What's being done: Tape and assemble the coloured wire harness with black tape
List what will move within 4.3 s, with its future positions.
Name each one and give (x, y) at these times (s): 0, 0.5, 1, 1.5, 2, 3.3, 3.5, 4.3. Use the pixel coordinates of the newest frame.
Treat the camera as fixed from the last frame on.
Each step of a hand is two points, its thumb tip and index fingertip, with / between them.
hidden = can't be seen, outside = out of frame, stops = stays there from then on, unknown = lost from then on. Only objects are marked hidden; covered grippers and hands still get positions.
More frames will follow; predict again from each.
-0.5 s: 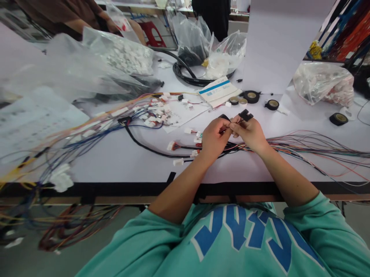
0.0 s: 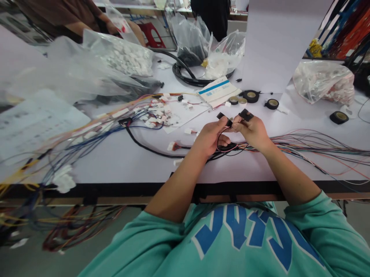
black tape roll: (224, 119) (236, 120) (228, 118) (218, 121) (228, 121) (236, 123) (235, 126) (230, 125)
left hand: (231, 114)/(228, 125) (240, 142)/(238, 130) (232, 126)/(229, 128) (235, 123)/(228, 124) (231, 128)/(226, 128) (243, 140)/(234, 133) (235, 129)/(228, 130) (244, 132)/(235, 126)
right hand: (231, 125)/(236, 128) (237, 116)/(246, 121) (231, 120)/(237, 124) (230, 118)/(237, 124) (232, 117)/(242, 122) (236, 116)/(247, 121) (234, 115)/(244, 122) (239, 116)/(246, 121)

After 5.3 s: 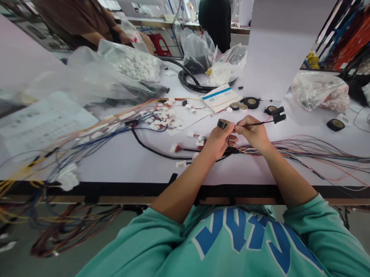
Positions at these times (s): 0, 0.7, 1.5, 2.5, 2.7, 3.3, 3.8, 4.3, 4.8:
black tape roll: (224, 125) (239, 142) (229, 128) (227, 139) (236, 134) (223, 146) (223, 146) (234, 142) (236, 149)
coloured wire harness: (235, 150) (237, 150) (228, 150) (225, 152) (228, 150) (230, 152) stops
left hand: (238, 123)/(233, 127) (239, 132)/(234, 134) (222, 123)/(222, 128) (219, 123)/(220, 127) (219, 125)/(221, 128) (220, 122)/(221, 125) (227, 130)/(224, 136) (225, 132)/(226, 136) (229, 133)/(230, 137)
right hand: (233, 126)/(241, 129) (232, 126)/(243, 129) (228, 132)/(224, 128) (226, 149)/(220, 148) (232, 141)/(229, 133) (228, 141)/(225, 140) (229, 138)/(227, 140) (233, 150)/(228, 143) (232, 141)/(229, 142)

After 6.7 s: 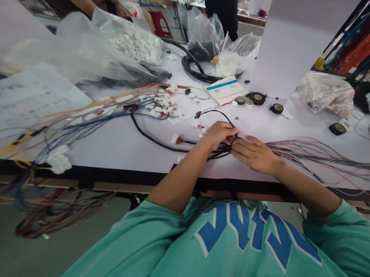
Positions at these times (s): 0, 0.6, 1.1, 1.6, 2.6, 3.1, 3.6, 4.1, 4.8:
black tape roll: (236, 143) (237, 146) (237, 148) (237, 149) (237, 151) (237, 152) (245, 149) hidden hidden
coloured wire harness: (235, 148) (240, 144) (239, 147) (238, 149) (243, 146) (243, 148) (240, 149) (244, 145) (243, 144)
left hand: (238, 131)/(238, 134) (242, 134)/(243, 139) (239, 130)/(241, 133) (237, 136)/(238, 139) (247, 138)/(243, 144) (243, 142)/(239, 146) (241, 142)/(241, 147) (246, 145)/(242, 148) (241, 144)/(238, 141)
right hand: (240, 151)/(232, 151) (240, 137)/(239, 140) (249, 142)/(240, 135) (240, 161)/(234, 160) (241, 143)/(237, 141) (252, 149)/(243, 148) (244, 162)/(243, 153) (251, 146)/(241, 145) (247, 146)/(241, 142)

